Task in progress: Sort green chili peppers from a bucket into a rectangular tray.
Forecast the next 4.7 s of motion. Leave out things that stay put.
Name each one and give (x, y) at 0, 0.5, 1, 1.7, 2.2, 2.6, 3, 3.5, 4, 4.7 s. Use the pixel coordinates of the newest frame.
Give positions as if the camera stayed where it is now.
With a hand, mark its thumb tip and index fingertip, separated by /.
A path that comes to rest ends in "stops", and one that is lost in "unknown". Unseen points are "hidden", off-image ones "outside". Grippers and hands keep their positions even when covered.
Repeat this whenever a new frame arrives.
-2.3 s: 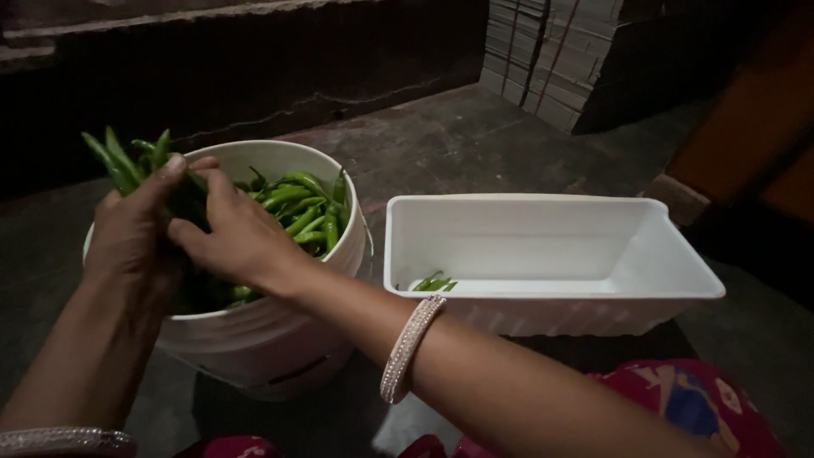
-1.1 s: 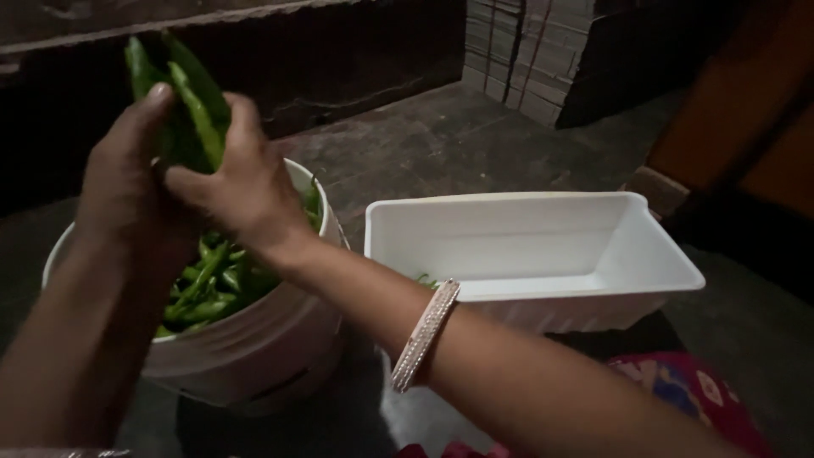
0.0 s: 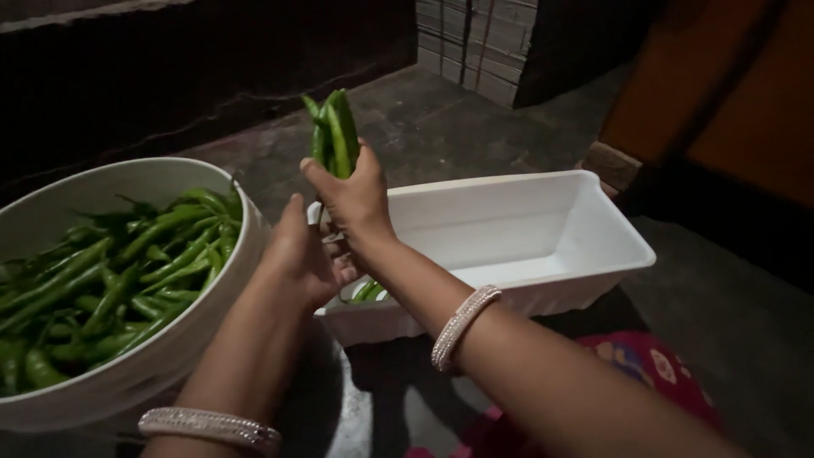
bunch of green chili peppers: (333, 145) (362, 185) (376, 218) (354, 262) (351, 283) (349, 283) (369, 288) stops
left hand: (297, 197)/(347, 218) (310, 207)/(322, 213) (346, 212)/(340, 233) (349, 251)/(348, 263) (345, 243)/(349, 259) (341, 234)/(345, 253) (359, 212)/(367, 239) (306, 138)/(302, 155) (142, 222)/(144, 198) (123, 274)/(98, 264)
right hand: (305, 162)/(327, 157) (322, 199)/(343, 208) (347, 223)/(349, 243) (331, 271)/(322, 279) (341, 280)/(337, 284) (343, 265)/(347, 267) (345, 231)/(336, 240) (300, 147)/(271, 169) (164, 249)/(150, 218) (146, 263)/(132, 227)

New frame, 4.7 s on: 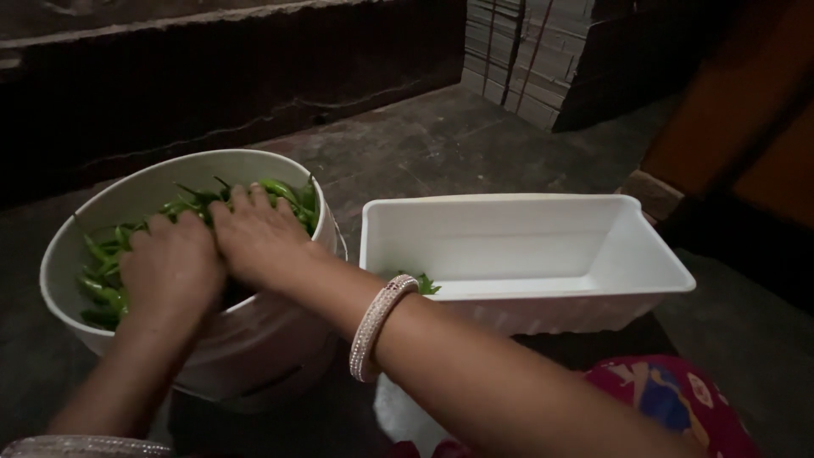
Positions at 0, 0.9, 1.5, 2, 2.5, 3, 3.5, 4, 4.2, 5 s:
bunch of green chili peppers: hidden hidden (214, 171) (216, 156) (199, 177) (217, 172) (224, 184) (231, 180) stops
left hand: (207, 246)/(188, 235) (198, 225)/(188, 218) (197, 186)/(193, 174) (187, 183)/(199, 187) (202, 200)/(203, 189) (190, 226)/(188, 224) (222, 254)/(219, 245) (207, 231)/(180, 204) (198, 219)/(185, 195) (195, 196)/(194, 175)
right hand: (229, 237)/(220, 207) (237, 220)/(235, 208) (219, 199)/(226, 158) (214, 175)/(225, 147) (229, 207)/(204, 168) (234, 198)/(237, 190) (233, 209)/(245, 199) (219, 200)/(246, 198) (200, 199)/(241, 208) (226, 168)/(243, 199)

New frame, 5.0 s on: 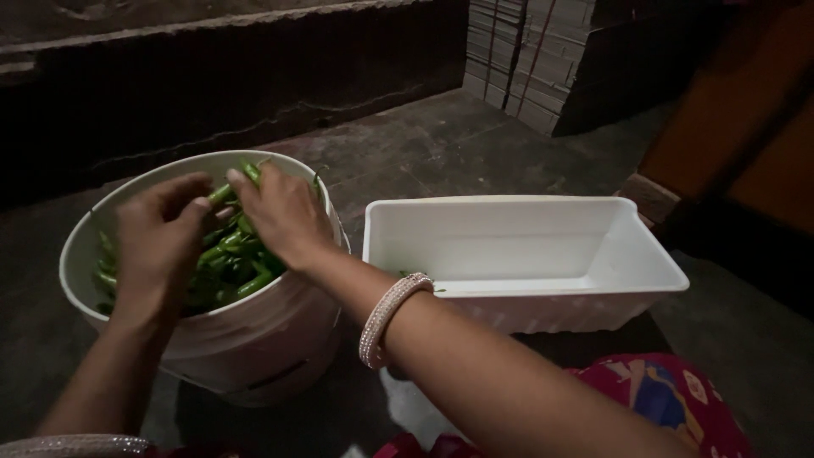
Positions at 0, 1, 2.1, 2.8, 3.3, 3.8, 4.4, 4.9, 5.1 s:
bunch of green chili peppers: (239, 184) (255, 180) (244, 188) (243, 190) (244, 191) (246, 197) (247, 191) stops
left hand: (204, 200)/(203, 180) (212, 223)/(211, 199) (245, 259)/(241, 227) (242, 246)/(242, 243) (244, 245)/(238, 244) (228, 219)/(223, 228) (201, 196)/(209, 202) (240, 216)/(235, 202) (248, 232)/(236, 202)
right hand: (234, 173)/(250, 204) (243, 189)/(259, 182) (238, 200)/(259, 208) (244, 205)/(260, 213) (242, 205)/(260, 209) (253, 214)/(267, 210) (249, 209)/(263, 218) (248, 201)/(267, 190) (250, 201)/(266, 184)

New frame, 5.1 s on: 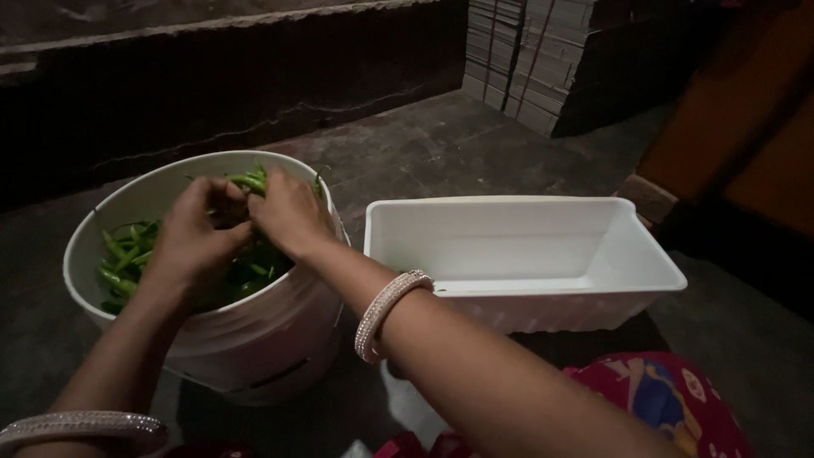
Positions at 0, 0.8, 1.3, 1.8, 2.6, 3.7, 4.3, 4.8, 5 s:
bunch of green chili peppers: (253, 183) (251, 174) (262, 171) (250, 189) (253, 181) (241, 194) (242, 197) (239, 202) (237, 202)
left hand: (251, 229)/(239, 199) (255, 223)/(248, 198) (258, 240)/(253, 218) (254, 244)/(245, 238) (217, 212)/(218, 209) (170, 170)/(218, 198) (204, 215)/(214, 218) (244, 253)/(226, 257) (230, 256)/(223, 251)
right hand: (252, 198)/(268, 181) (250, 190)/(270, 147) (255, 184)/(277, 173) (254, 206)/(270, 190) (243, 195)/(255, 187) (245, 210)/(252, 193) (248, 214)/(260, 201) (255, 217)/(262, 206) (253, 221)/(258, 213)

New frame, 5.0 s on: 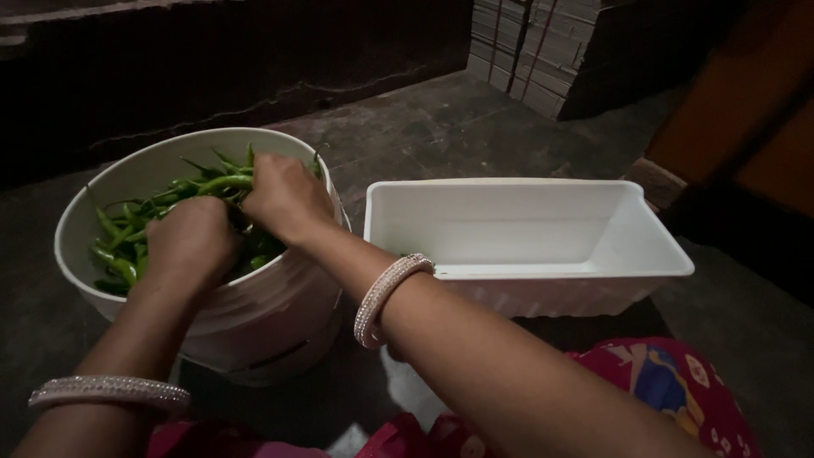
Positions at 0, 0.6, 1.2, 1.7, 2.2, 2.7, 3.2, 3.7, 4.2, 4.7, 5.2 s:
bunch of green chili peppers: (237, 181) (240, 175) (237, 164) (232, 172) (237, 166) (241, 171) (242, 169) (270, 148) (289, 151) (375, 122) (415, 180)
left hand: (230, 237)/(224, 232) (228, 210)/(223, 218) (185, 164)/(193, 175) (179, 158)/(188, 171) (175, 187)/(194, 190) (216, 225)/(200, 234) (220, 223)/(204, 230) (200, 147)/(223, 153) (224, 134)/(259, 144) (346, 110)/(368, 116) (398, 148)/(412, 165)
right hand: (253, 200)/(259, 192) (252, 193)/(263, 179) (234, 183)/(240, 171) (218, 198)/(225, 171) (228, 184)/(241, 180) (239, 191)/(256, 183) (246, 195)/(252, 173) (243, 138)/(254, 151) (256, 115)/(263, 125) (344, 103)/(339, 117) (401, 152)/(397, 164)

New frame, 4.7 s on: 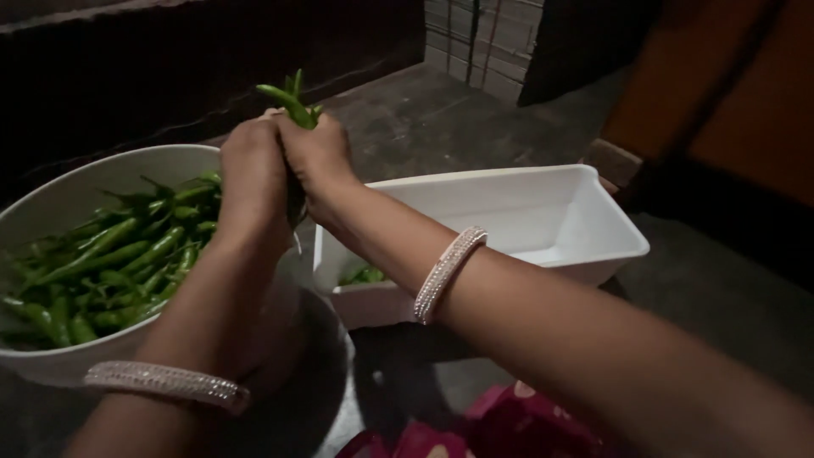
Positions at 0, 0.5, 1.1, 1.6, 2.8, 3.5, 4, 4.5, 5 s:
bunch of green chili peppers: (298, 127) (360, 182) (357, 228) (353, 235) (338, 239) stops
left hand: (270, 117)/(297, 121) (339, 152)/(357, 168) (349, 189)/(359, 206) (344, 186)/(359, 204) (294, 91)/(319, 126) (160, 136)/(180, 137) (180, 237)/(174, 226) (163, 231)/(171, 234) (158, 235)/(160, 222)
right hand: (272, 110)/(270, 124) (345, 155)/(344, 167) (355, 187)/(343, 195) (361, 194)/(343, 205) (301, 115)/(291, 134) (184, 147)/(198, 129) (180, 229)/(186, 197) (183, 216)/(176, 200) (177, 209)/(177, 204)

